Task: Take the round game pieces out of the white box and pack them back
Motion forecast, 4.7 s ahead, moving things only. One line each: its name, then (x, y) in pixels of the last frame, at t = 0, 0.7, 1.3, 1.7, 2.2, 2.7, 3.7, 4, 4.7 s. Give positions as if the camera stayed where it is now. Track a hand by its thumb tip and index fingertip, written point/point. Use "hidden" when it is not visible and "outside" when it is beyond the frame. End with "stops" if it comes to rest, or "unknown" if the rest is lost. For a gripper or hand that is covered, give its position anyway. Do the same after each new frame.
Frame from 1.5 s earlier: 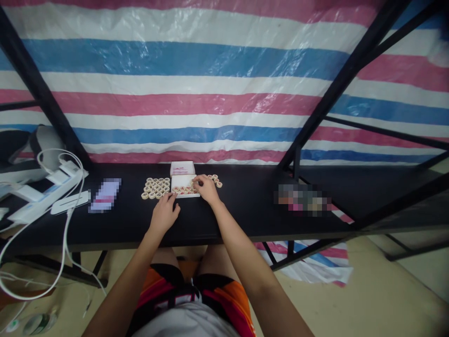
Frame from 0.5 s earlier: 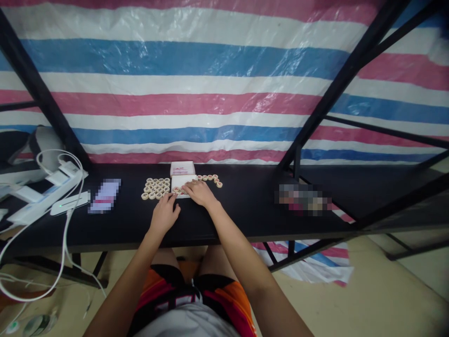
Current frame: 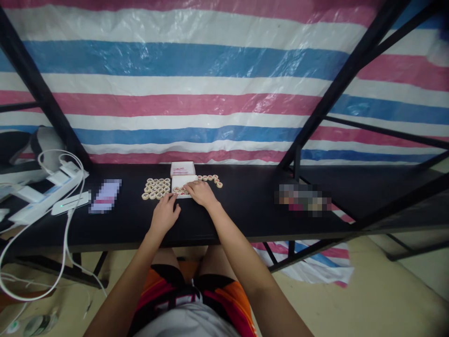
round wooden game piece, red marking: (220, 184) (220, 184) (220, 184) (211, 184) (201, 183) (190, 183) (190, 182) hidden hidden
right hand: (185, 186)/(188, 188) (197, 181)/(195, 179) (206, 186)/(204, 181) (209, 186)/(207, 181) (209, 185)/(205, 179) (192, 184)/(189, 183) (193, 180)/(189, 178) (209, 186)/(207, 180) (212, 186)/(210, 181)

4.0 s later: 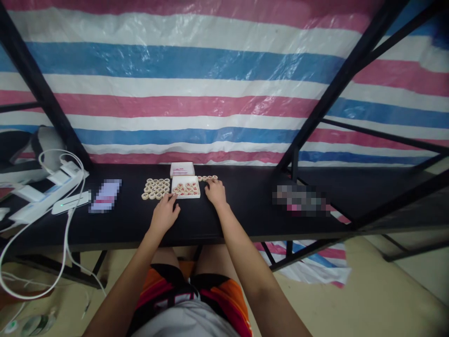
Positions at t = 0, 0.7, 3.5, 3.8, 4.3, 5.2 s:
round wooden game piece, red marking: (215, 182) (213, 182) (206, 181) (205, 181) (205, 182) (196, 180)
left hand: (177, 205)/(178, 196) (177, 204)/(178, 196) (182, 203)/(192, 201) (173, 198)/(176, 193) (176, 204)/(176, 200) (178, 208)/(181, 196)
right hand: (209, 186)/(207, 181) (211, 186)/(209, 182) (205, 187)/(202, 185) (205, 187)/(202, 186) (205, 184)/(202, 184) (197, 182)/(193, 179)

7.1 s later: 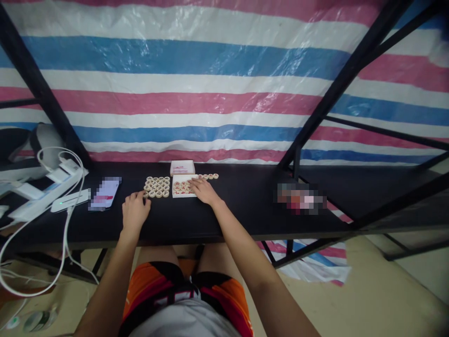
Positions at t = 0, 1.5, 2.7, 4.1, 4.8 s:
round wooden game piece, dark marking: (145, 195) (174, 189) hidden hidden hidden
round wooden game piece, dark marking: (166, 194) hidden hidden (161, 192) (175, 186)
left hand: (147, 199)/(145, 192) (177, 192)/(177, 192) (181, 189)/(182, 188) (165, 192)/(166, 192) (176, 187)/(178, 187)

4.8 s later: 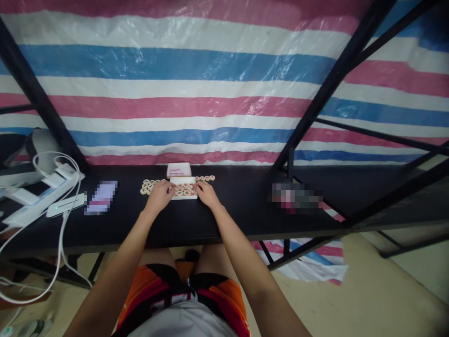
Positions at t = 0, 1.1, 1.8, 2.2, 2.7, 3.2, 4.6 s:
round wooden game piece, dark marking: (143, 191) (143, 191) (143, 191) (144, 190) (145, 193) (169, 187) hidden
left hand: (173, 189)/(175, 189) (176, 196)/(176, 194) (167, 194)/(171, 185) (152, 195)/(148, 187) (147, 195)/(145, 190) (175, 189)/(175, 188) (157, 193)/(157, 190)
right hand: (195, 186)/(193, 188) (188, 192)/(183, 188) (195, 189)/(191, 185) (195, 192)/(194, 193) (194, 189)/(192, 194) (193, 188)/(193, 193) (199, 183)/(196, 187)

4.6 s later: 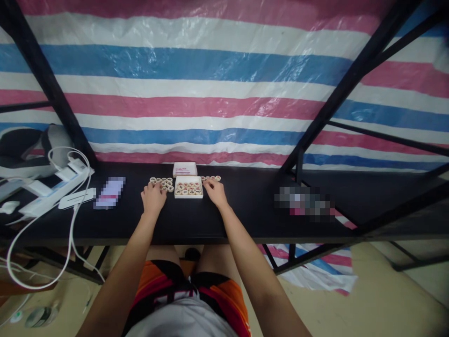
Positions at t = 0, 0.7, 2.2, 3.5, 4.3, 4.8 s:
round wooden game piece, dark marking: (159, 187) (190, 185) (183, 190) hidden hidden hidden
round wooden game piece, dark marking: hidden hidden hidden (153, 185) (182, 189) hidden
left hand: (164, 190)/(163, 187) (190, 188)/(191, 189) (185, 192)/(182, 193) (156, 188)/(155, 184) (185, 191)/(182, 192) (174, 185)/(174, 187)
right hand: (205, 183)/(203, 187) (205, 183)/(202, 188) (188, 194)/(183, 187) (195, 188)/(193, 190) (189, 192)/(183, 186) (199, 183)/(196, 180)

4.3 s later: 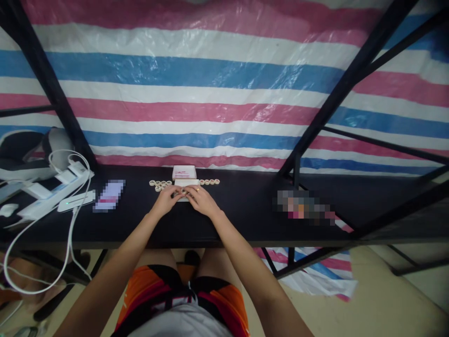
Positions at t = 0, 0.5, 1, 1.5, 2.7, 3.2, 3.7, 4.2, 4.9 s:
round wooden game piece, dark marking: hidden hidden hidden hidden (161, 184) (159, 188) (178, 189) (178, 186) hidden
left hand: (183, 194)/(181, 195) (173, 188)/(172, 190) (167, 194)/(170, 189) (170, 196)/(169, 194) (163, 182)/(165, 181) (162, 190)/(158, 188) (180, 191)/(180, 186) (180, 185)/(182, 182) (181, 186)/(183, 187)
right hand: (188, 195)/(181, 189) (198, 187)/(194, 183) (199, 189)/(198, 190) (201, 188)/(198, 191) (200, 187)/(198, 191) (201, 188)/(198, 191) (192, 192)/(187, 186) (197, 187)/(193, 184) (197, 187)/(194, 187)

